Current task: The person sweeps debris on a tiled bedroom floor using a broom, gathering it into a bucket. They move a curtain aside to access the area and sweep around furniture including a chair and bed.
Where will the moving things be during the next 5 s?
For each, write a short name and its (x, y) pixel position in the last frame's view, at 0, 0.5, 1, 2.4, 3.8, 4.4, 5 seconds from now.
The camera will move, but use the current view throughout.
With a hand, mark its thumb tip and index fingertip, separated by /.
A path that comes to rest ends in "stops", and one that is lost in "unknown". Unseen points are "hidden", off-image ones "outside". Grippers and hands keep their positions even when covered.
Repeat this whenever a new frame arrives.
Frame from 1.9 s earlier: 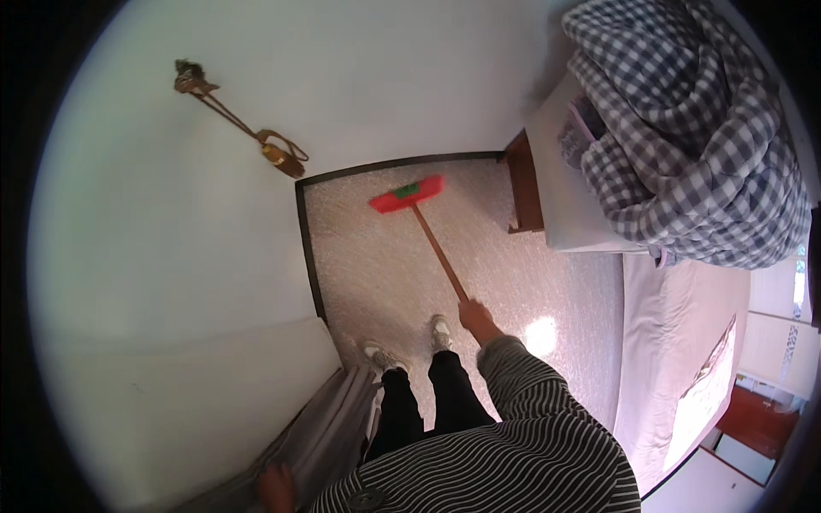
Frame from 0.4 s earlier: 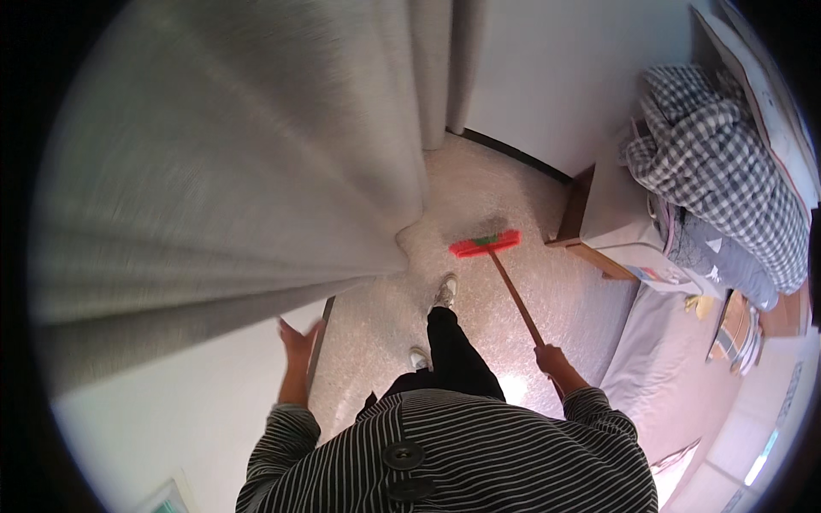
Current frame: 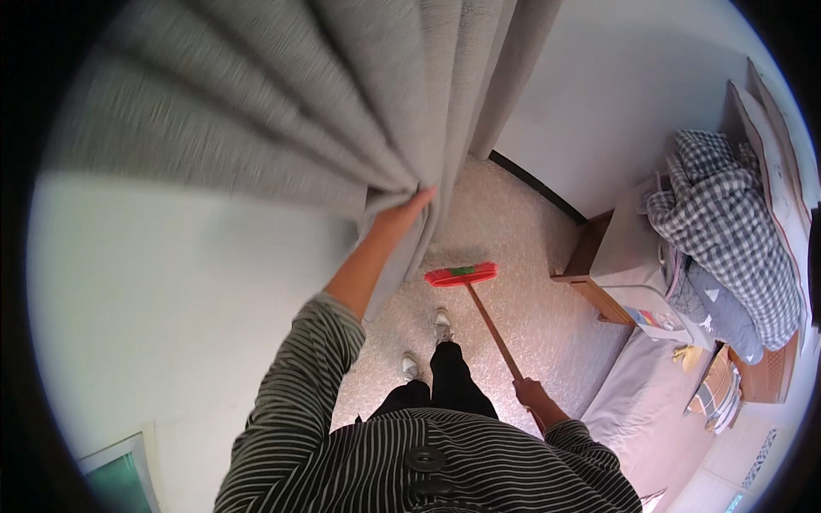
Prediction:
red broom with wooden handle: (489, 324) (505, 278) (449, 242) (386, 322) (285, 475) (294, 432) (240, 466)
gray curtain with white lining: (346, 109) (466, 94) (486, 78) (291, 252) stops
left hand: (430, 190)/(415, 185) (481, 63)/(479, 65) (506, 62)/(490, 65) outside outside (286, 477)/(285, 476) (247, 507)/(245, 510)
right hand: (512, 384)/(521, 387) (521, 327)/(527, 341) (456, 286)/(462, 292) (402, 357)/(407, 352) (303, 485)/(304, 489) (313, 421)/(313, 425) (262, 480)/(262, 481)

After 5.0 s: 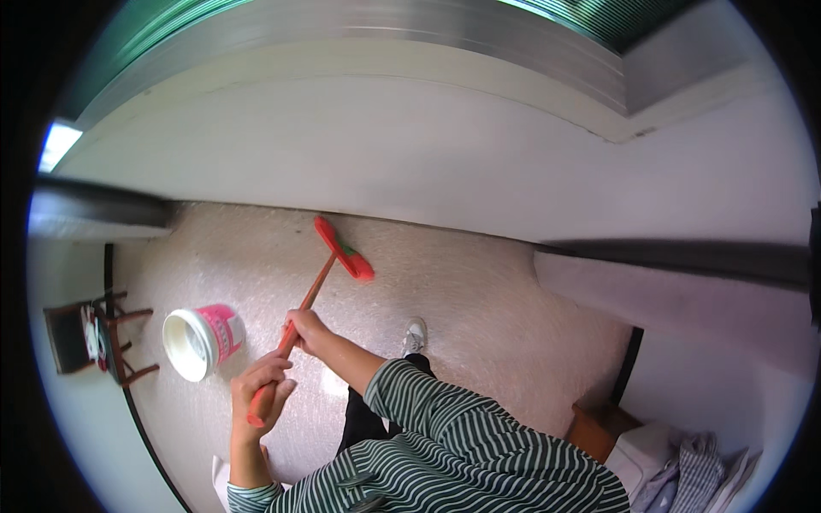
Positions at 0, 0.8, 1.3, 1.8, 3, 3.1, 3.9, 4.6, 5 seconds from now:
red broom with wooden handle: (314, 290) (273, 292) (217, 352) (160, 343) (165, 268) (162, 262) (167, 338) (92, 370) (115, 344)
left hand: (294, 383)/(282, 384) (216, 362)/(212, 356) (171, 415)/(168, 411) (140, 418)/(134, 413) (113, 317)/(112, 318) (116, 309)/(114, 310) (127, 367)/(126, 366) (71, 406)/(71, 407) (80, 385)/(81, 384)
right hand: (286, 317)/(287, 318) (287, 294)/(287, 294) (252, 349)/(254, 352) (187, 344)/(188, 345) (201, 288)/(202, 289) (196, 282)/(196, 281) (205, 326)/(204, 327) (183, 352)/(188, 353) (239, 364)/(245, 366)

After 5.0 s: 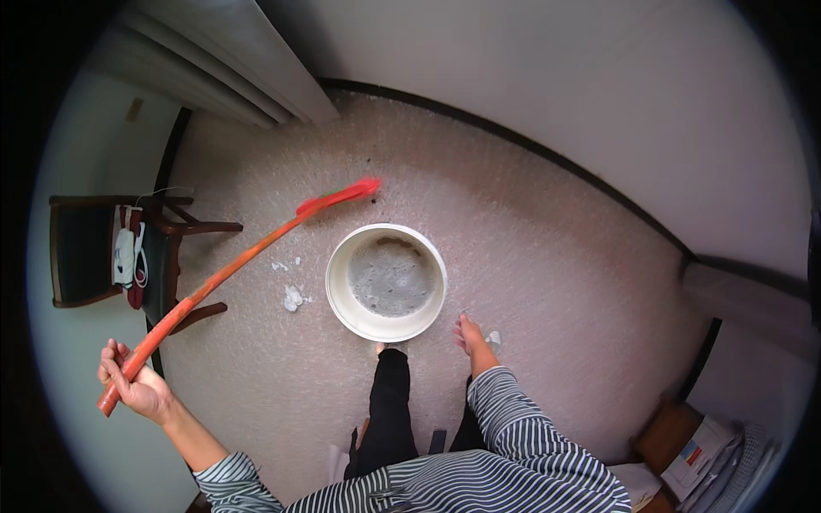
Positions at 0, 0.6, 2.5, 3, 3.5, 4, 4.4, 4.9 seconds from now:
red broom with wooden handle: (244, 259) (249, 254) (230, 253) (260, 267) (222, 290) (363, 262) (613, 325) (586, 369)
white bucket with pink label: (386, 282) (386, 282) (382, 277) (432, 308) (554, 376) (579, 399) (581, 399) (587, 385)
left hand: (107, 360)/(110, 356) (103, 329)/(110, 335) (133, 320)/(139, 334) (143, 292)/(149, 300) (49, 336)/(61, 347) unknown
right hand: (461, 313)/(457, 316) (418, 325)/(404, 325) (349, 281)/(355, 288) (443, 325)/(443, 335) (570, 390)/(567, 398) (595, 414)/(592, 421) (602, 421)/(609, 424) (555, 332)/(550, 337)

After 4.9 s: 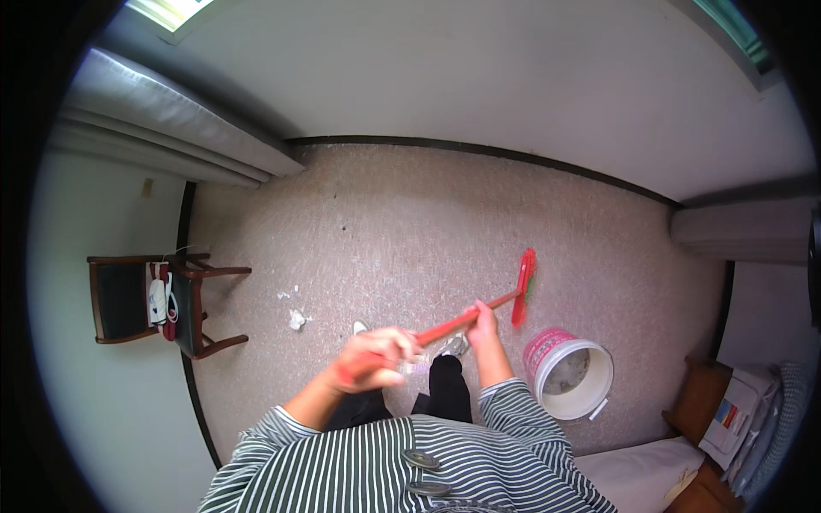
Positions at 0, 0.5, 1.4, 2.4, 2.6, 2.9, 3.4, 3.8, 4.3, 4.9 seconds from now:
red broom with wooden handle: (475, 314) (295, 290) (234, 250) (248, 179) (299, 169) (356, 183) (367, 173) (367, 164) (242, 169) (222, 167)
gray curtain with white lining: (167, 128) (167, 128) (167, 128) (167, 128) (167, 128) (167, 128) (127, 163) (100, 168) (119, 161) (113, 185)
left hand: (404, 385)/(387, 373) (223, 358)/(215, 361) (170, 332)/(161, 315) (171, 234)/(169, 236) (214, 212)/(217, 182) (231, 123)/(230, 105) (166, 166)/(164, 161) (173, 145)/(175, 132) (158, 170)/(162, 168) (140, 180)/(143, 177)
right hand: (479, 297)/(475, 303) (304, 303)/(304, 305) (248, 283)/(249, 285) (261, 206)/(264, 211) (331, 189)/(331, 192) (349, 183)/(352, 184) (364, 185)/(362, 189) (359, 196)/(369, 196) (225, 198)/(237, 193) (207, 192)/(221, 186)

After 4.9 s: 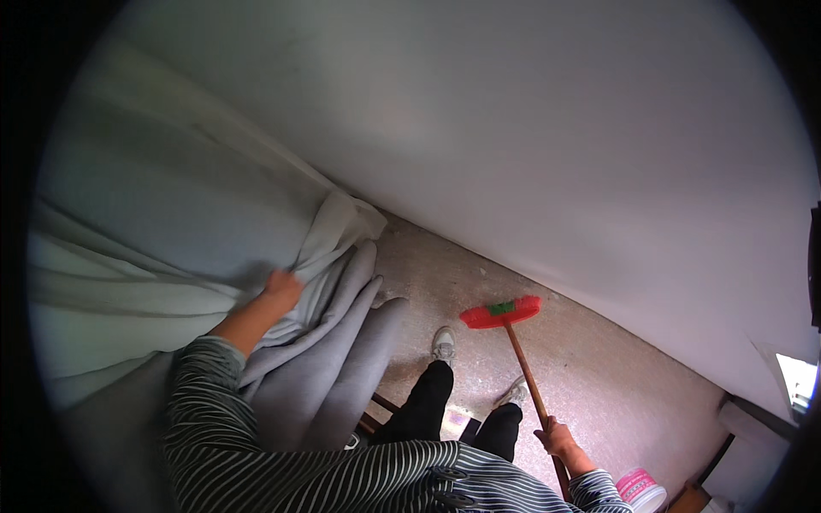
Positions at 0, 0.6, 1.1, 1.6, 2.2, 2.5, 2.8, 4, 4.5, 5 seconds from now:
red broom with wooden handle: (527, 373) (461, 321) (374, 250) (405, 269) (443, 294) (462, 306) (569, 403) (544, 370) (585, 388) (585, 399)
gray curtain with white lining: (231, 295) (177, 345) (182, 365) hidden hidden hidden (194, 323) (308, 253) (347, 250) (368, 258)
left hand: (299, 289)/(300, 276) (262, 398)/(255, 390) (278, 412)/(264, 406) (291, 398)/(277, 390) (307, 398)/(290, 385) (302, 404)/(287, 392) (298, 365)/(275, 348) (394, 352)/(408, 309) (405, 283)/(410, 261) (427, 263)/(428, 253)
right hand: (535, 434)/(549, 426) (505, 365)/(513, 349) (409, 273)/(422, 272) (515, 309)/(520, 308) (446, 220)/(454, 221) (521, 353)/(526, 352) (569, 443)/(572, 452) (553, 423)/(553, 431) (566, 445)/(558, 453) (566, 452)/(558, 461)

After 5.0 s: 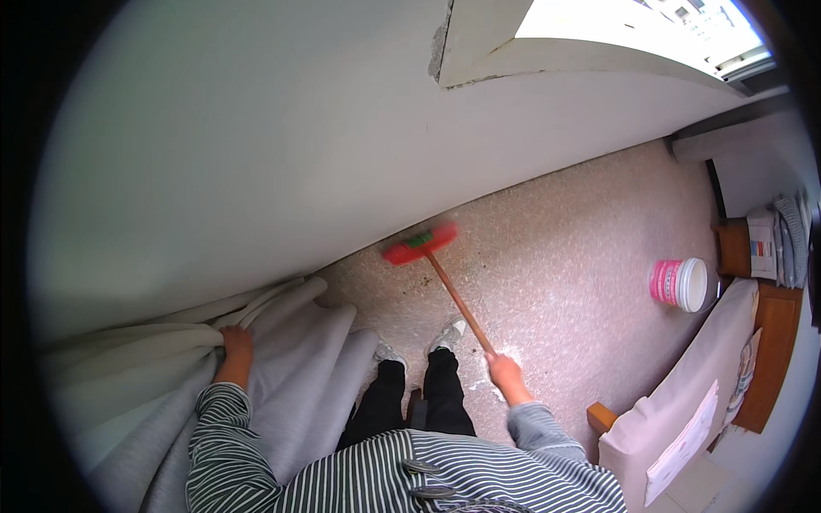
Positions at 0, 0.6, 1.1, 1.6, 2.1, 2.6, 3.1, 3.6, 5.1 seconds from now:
red broom with wooden handle: (458, 300) (436, 294) (477, 275) (488, 278) (491, 292) (479, 300) (483, 313) (493, 311) (617, 224)
gray curtain with white lining: (186, 378) (187, 373) (190, 366) (191, 358) (191, 359) (190, 366) (172, 364) (180, 352) (281, 369)
left hand: (245, 339)/(243, 332) (251, 347)/(252, 340) (254, 347)/(255, 334) (264, 328)/(262, 322) (270, 316)/(269, 308) (333, 382)/(319, 342) (230, 337)/(221, 323) (238, 317)/(233, 302) (378, 334)/(367, 319)
right hand: (487, 353)/(497, 362) (476, 348)/(486, 356) (503, 332)/(510, 340) (515, 332)/(522, 342) (519, 340)/(526, 349) (508, 353)/(515, 362) (515, 363)/(522, 373) (523, 360)/(529, 367) (624, 260)/(626, 264)

